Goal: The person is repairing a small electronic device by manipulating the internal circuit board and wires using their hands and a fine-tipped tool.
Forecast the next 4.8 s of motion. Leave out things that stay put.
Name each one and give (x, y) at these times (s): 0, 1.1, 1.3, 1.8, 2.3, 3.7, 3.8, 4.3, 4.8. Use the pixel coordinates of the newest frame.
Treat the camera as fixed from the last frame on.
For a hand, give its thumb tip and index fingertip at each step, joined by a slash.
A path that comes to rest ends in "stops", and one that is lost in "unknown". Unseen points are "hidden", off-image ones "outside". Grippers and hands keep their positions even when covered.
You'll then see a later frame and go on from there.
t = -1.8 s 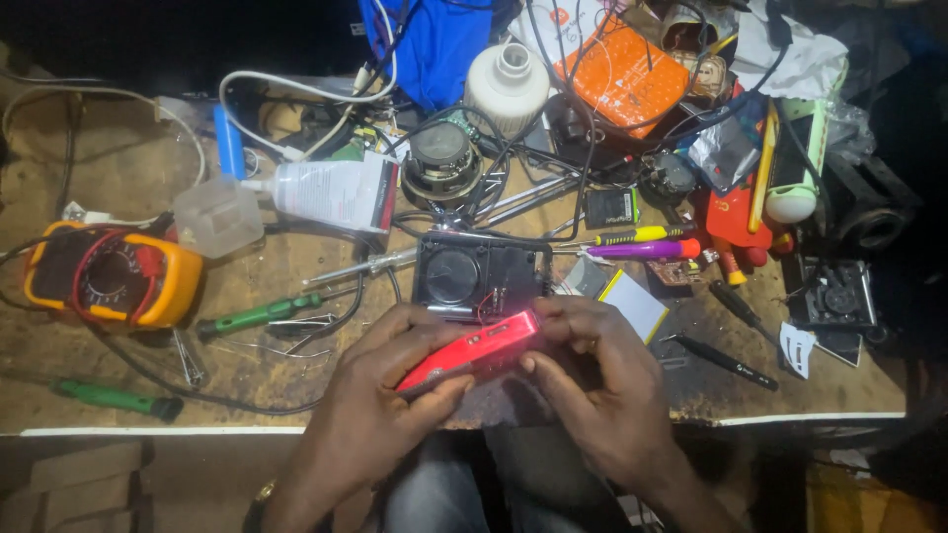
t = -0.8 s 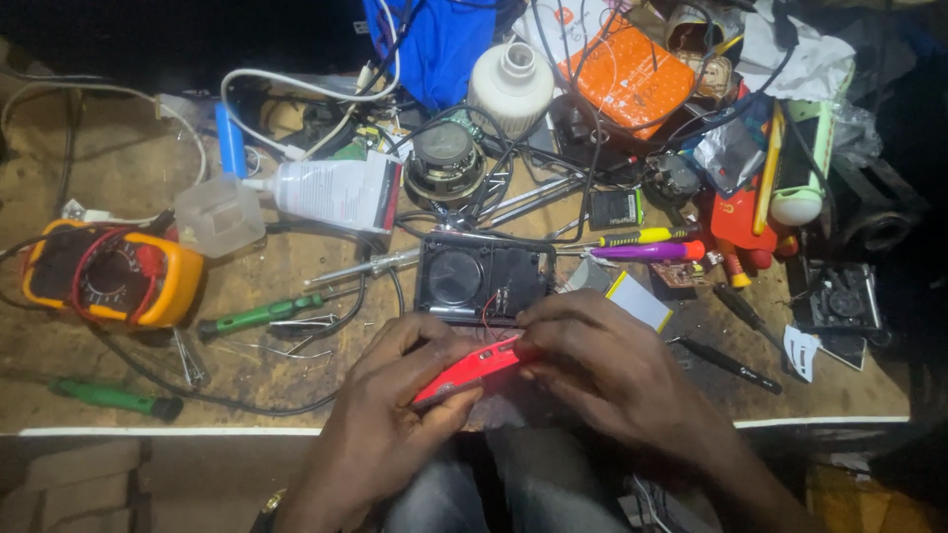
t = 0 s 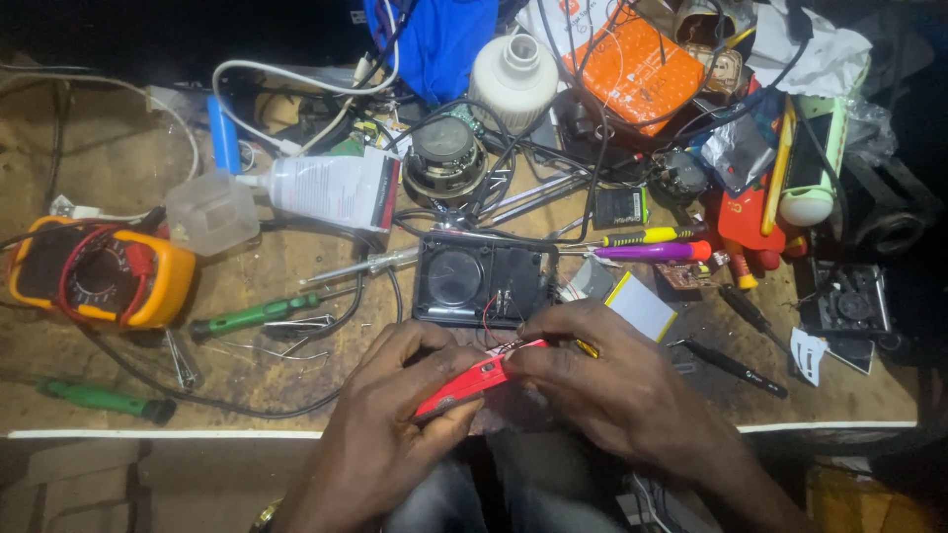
red radio casing: (476, 379) (479, 385) (478, 386) (477, 386) (471, 375) (465, 359) stops
left hand: (473, 398)/(493, 360) (482, 407)/(494, 364) (482, 408)/(494, 366) (482, 404)/(496, 364) (472, 394)/(493, 349) (466, 382)/(481, 340) stops
right hand: (534, 387)/(512, 363) (549, 390)/(520, 370) (552, 395)/(513, 372) (541, 391)/(516, 371) (545, 385)/(513, 361) (543, 363)/(511, 342) (545, 356)/(500, 335) (560, 360)/(497, 342) (542, 366)/(511, 345)

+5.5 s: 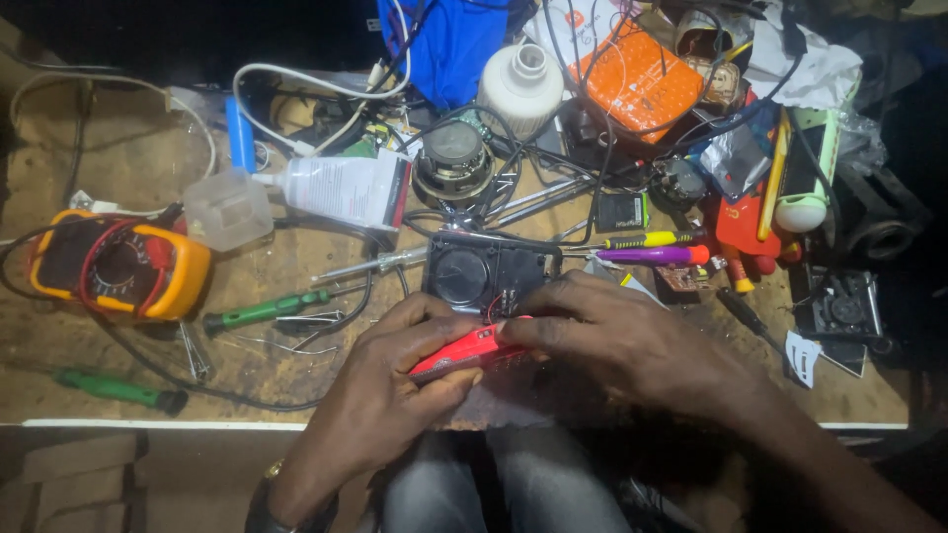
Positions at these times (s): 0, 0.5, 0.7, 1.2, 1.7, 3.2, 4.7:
red radio casing: (474, 349) (473, 352) (474, 352) (475, 354) (473, 355) (475, 337) (496, 334)
left hand: (471, 373)/(488, 328) (475, 374)/(487, 331) (473, 374)/(489, 331) (475, 376)/(491, 333) (474, 376)/(494, 340) (464, 364)/(467, 323) (487, 359)/(493, 319)
right hand: (553, 355)/(506, 337) (545, 360)/(513, 338) (550, 357)/(512, 337) (548, 361)/(512, 342) (545, 373)/(509, 339) (563, 385)/(561, 352) (563, 354)/(571, 327)

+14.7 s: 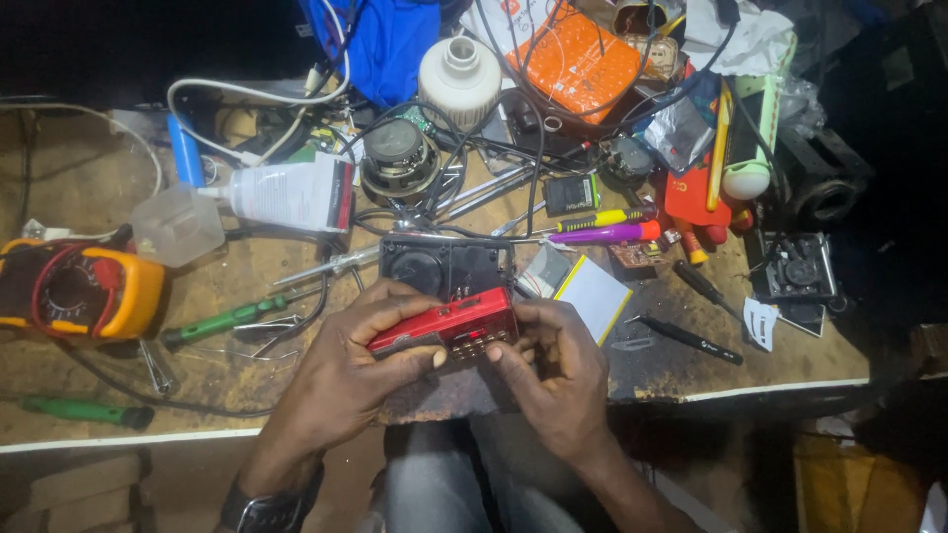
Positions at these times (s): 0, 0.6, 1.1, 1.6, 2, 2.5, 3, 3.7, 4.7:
right hand: (494, 348)/(518, 310) (496, 347)/(513, 311) (501, 341)/(510, 312) (509, 345)/(517, 310) (492, 352)/(517, 304) (457, 352)/(509, 302) (459, 352)/(510, 301) (499, 349)/(526, 309) (493, 350)/(494, 300)

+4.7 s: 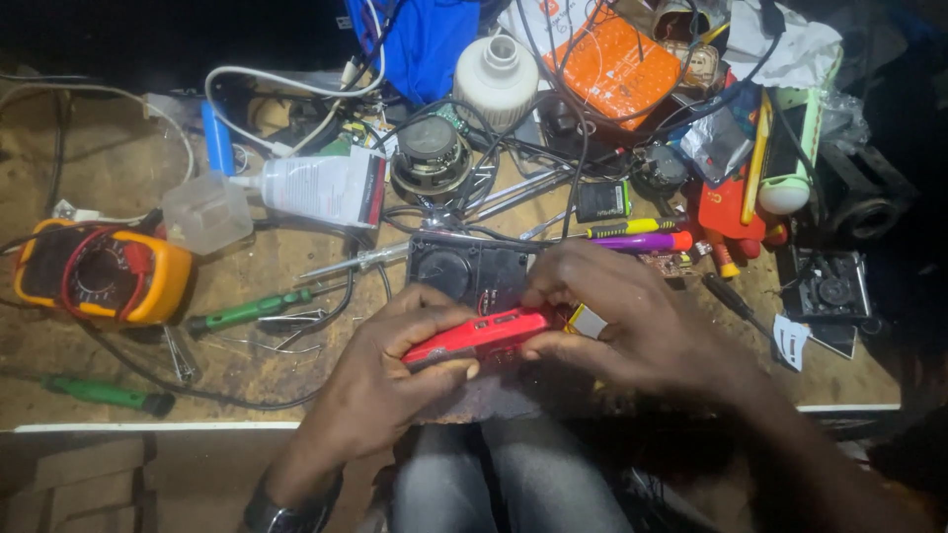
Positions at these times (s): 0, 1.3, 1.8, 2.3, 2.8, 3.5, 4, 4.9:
small silver battery with yellow tape: (587, 321) (587, 305) (588, 304) (590, 299) stops
left hand: (472, 362)/(486, 317) (479, 368)/(503, 327) (473, 372)/(501, 328) stops
right hand: (531, 355)/(532, 304) (546, 357)/(514, 332) stops

